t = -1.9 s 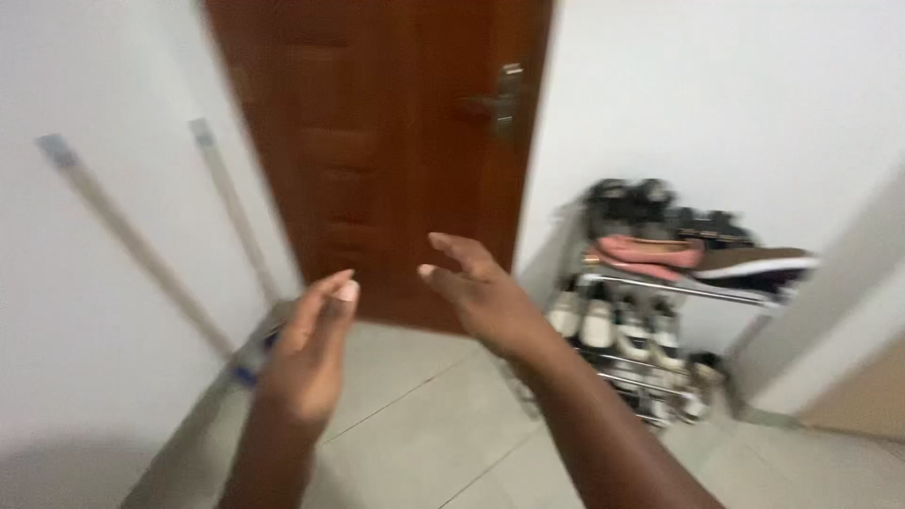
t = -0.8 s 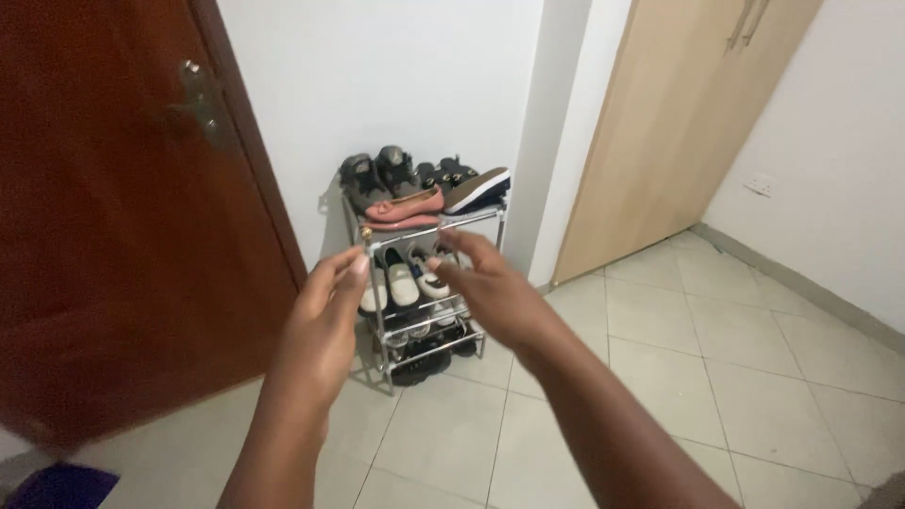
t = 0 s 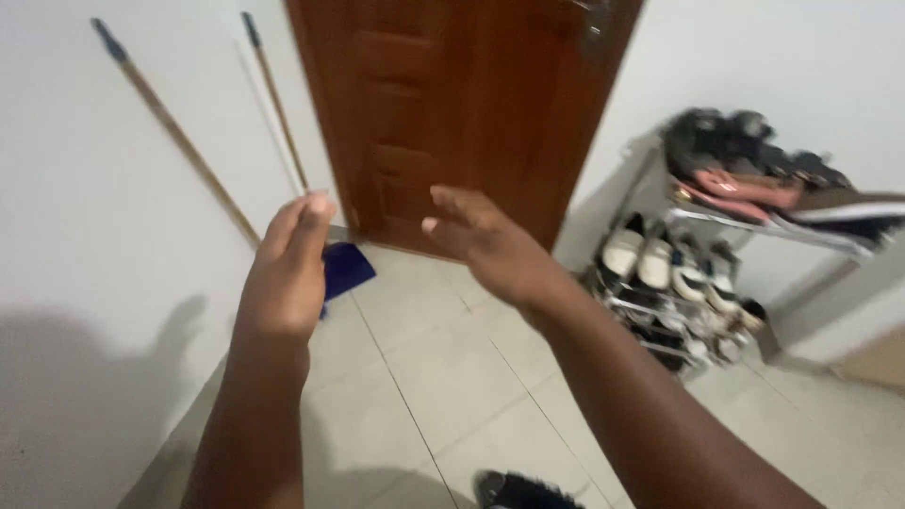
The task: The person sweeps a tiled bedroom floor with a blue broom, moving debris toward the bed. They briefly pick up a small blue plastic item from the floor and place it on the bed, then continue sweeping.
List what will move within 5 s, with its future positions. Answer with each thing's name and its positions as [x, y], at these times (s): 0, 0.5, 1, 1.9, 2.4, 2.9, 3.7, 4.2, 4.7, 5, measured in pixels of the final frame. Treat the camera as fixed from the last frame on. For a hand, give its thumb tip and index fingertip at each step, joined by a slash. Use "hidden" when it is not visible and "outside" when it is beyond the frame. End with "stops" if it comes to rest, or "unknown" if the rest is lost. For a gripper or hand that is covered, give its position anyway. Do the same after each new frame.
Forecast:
blue broom with wooden handle: [209, 178] [209, 178] [209, 178] [504, 257] [540, 242] [591, 244] [671, 278] [769, 412] [833, 480] outside
left hand: [315, 202]/[320, 207] [440, 167]/[425, 173] [525, 149]/[494, 159] [494, 184]/[470, 205] [518, 185]/[505, 191] [579, 228]/[564, 237] [677, 285]/[682, 280] [794, 387]/[823, 377] outside outside
right hand: [427, 224]/[440, 191] [523, 171]/[519, 160] [574, 144]/[563, 143] [566, 172]/[550, 167] [581, 169]/[572, 163] [600, 148]/[598, 179] [684, 186]/[677, 222] [866, 289]/[844, 334] outside outside

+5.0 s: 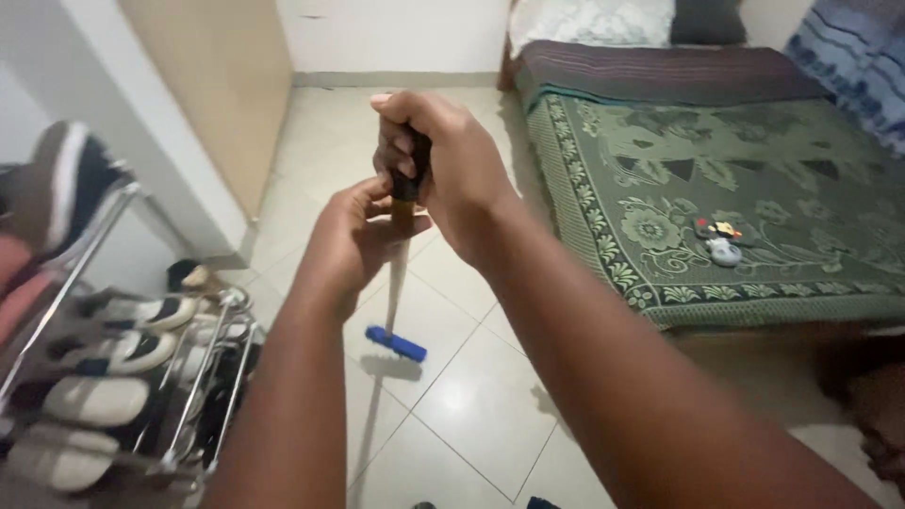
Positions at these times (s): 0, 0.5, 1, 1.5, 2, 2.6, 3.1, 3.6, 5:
blue broom with wooden handle: [399, 264] [417, 112] [385, 44] outside outside outside outside outside outside
left hand: [413, 210]/[426, 187] [406, 69]/[426, 78] [378, 24]/[392, 22] outside outside outside outside outside outside
right hand: [384, 96]/[420, 140] outside/[434, 16] outside outside outside outside outside outside outside

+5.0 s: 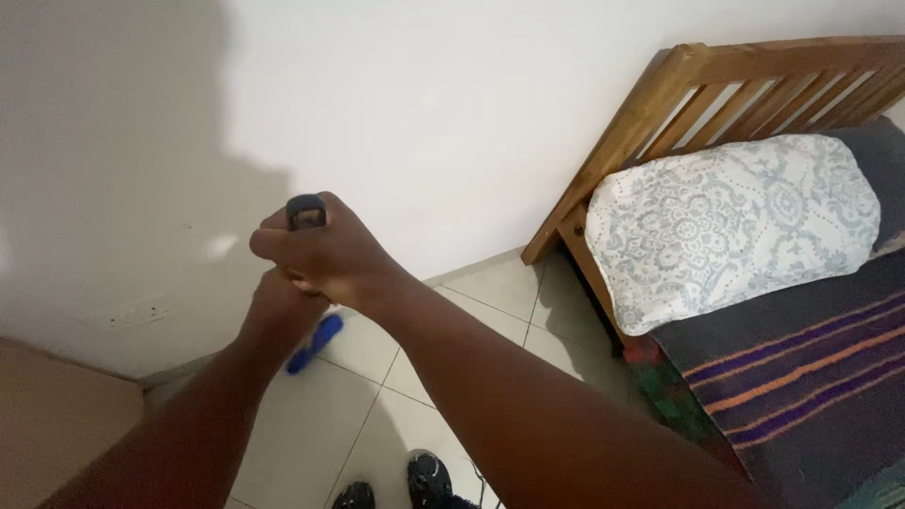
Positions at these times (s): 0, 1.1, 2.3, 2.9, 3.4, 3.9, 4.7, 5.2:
blue broom with wooden handle: [311, 304] [286, 327] [239, 336] [220, 356] [172, 367] [173, 338] [232, 344] [273, 338]
left hand: [333, 290]/[325, 282] [313, 298]/[305, 298] [278, 324]/[274, 321] [239, 335]/[239, 332] [208, 341]/[201, 338] [212, 314]/[212, 327] [262, 309]/[266, 319] [303, 312]/[302, 317]
right hand: [267, 246]/[309, 256] [239, 269]/[264, 284] [189, 289]/[214, 291] [151, 281]/[155, 289] [98, 308]/[121, 310] [107, 261]/[148, 290] [165, 236]/[170, 264] [245, 247]/[241, 259]

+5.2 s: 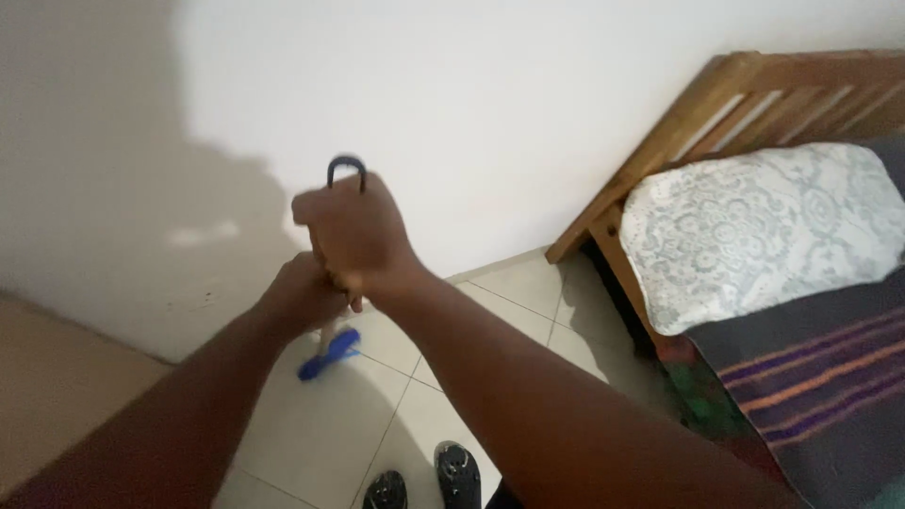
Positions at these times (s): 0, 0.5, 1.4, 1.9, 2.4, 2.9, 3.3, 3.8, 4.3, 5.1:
blue broom with wooden handle: [332, 311] [384, 302] [496, 291] [559, 298] [599, 271] [590, 206] [657, 166] [639, 196] [655, 213] [613, 206]
left hand: [356, 290]/[354, 294] [403, 288]/[422, 254] [492, 232]/[506, 257] [555, 275]/[547, 265] [570, 246]/[579, 248] [586, 257]/[585, 225] [620, 186]/[623, 188] [617, 199]/[619, 197] [651, 223]/[650, 223] [586, 223]/[603, 212]
right hand: [315, 220]/[312, 232] [355, 228]/[382, 255] [511, 192]/[519, 214] [601, 211]/[614, 237] [644, 219]/[662, 234] [602, 206]/[608, 206] [673, 140]/[669, 146] [729, 96]/[726, 115] [719, 136]/[717, 149] [694, 126]/[683, 146]

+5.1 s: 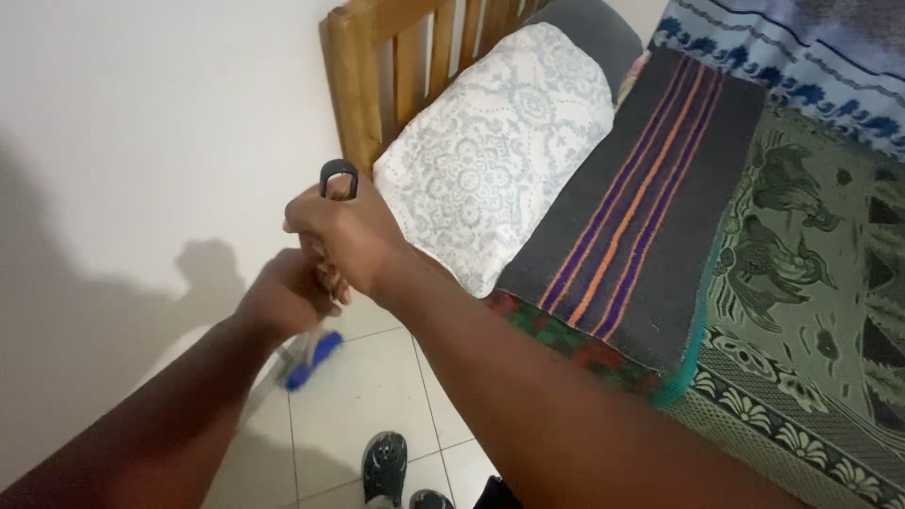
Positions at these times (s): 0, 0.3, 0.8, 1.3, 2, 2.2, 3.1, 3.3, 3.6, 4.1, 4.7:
blue broom with wooden handle: [317, 311] [292, 346] [300, 360] [304, 432] [265, 481] outside outside outside outside outside outside
left hand: [330, 311]/[338, 287] [311, 330]/[313, 307] [307, 352]/[303, 344] [316, 391]/[309, 377] [293, 411]/[296, 396] [237, 467]/[237, 463] outside outside outside outside [335, 507]/[337, 490]
right hand: [292, 218]/[307, 236] [244, 322]/[259, 309] [264, 329]/[289, 339] [262, 491]/[248, 459] [186, 475]/[224, 451] outside outside outside outside outside outside

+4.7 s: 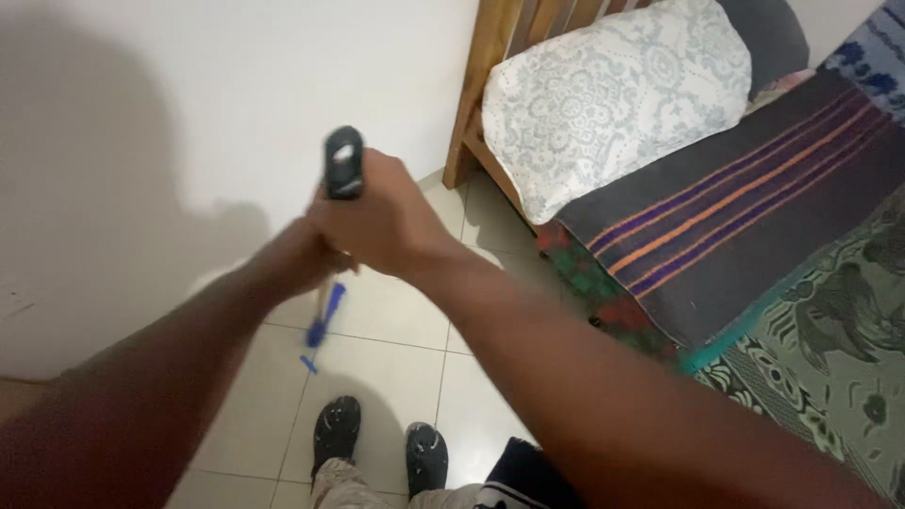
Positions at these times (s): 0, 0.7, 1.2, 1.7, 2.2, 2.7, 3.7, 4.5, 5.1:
blue broom with wooden handle: [330, 269] [322, 284] [347, 310] [293, 342] [266, 336] [237, 344] [260, 293] [351, 270] [346, 316]
left hand: [354, 258]/[358, 253] [344, 280]/[345, 282] [364, 298]/[370, 300] [335, 339]/[338, 334] [290, 337]/[295, 328] [275, 326]/[285, 317] [274, 280]/[277, 279] [366, 278]/[353, 274] [416, 287]/[407, 279]
right hand: [324, 208]/[335, 216] [317, 241]/[324, 246] [331, 242]/[341, 255] [270, 333]/[284, 335] [206, 370]/[221, 370] [196, 315]/[214, 305] [308, 360]/[316, 347] [378, 380]/[379, 372] [377, 389]/[377, 381]

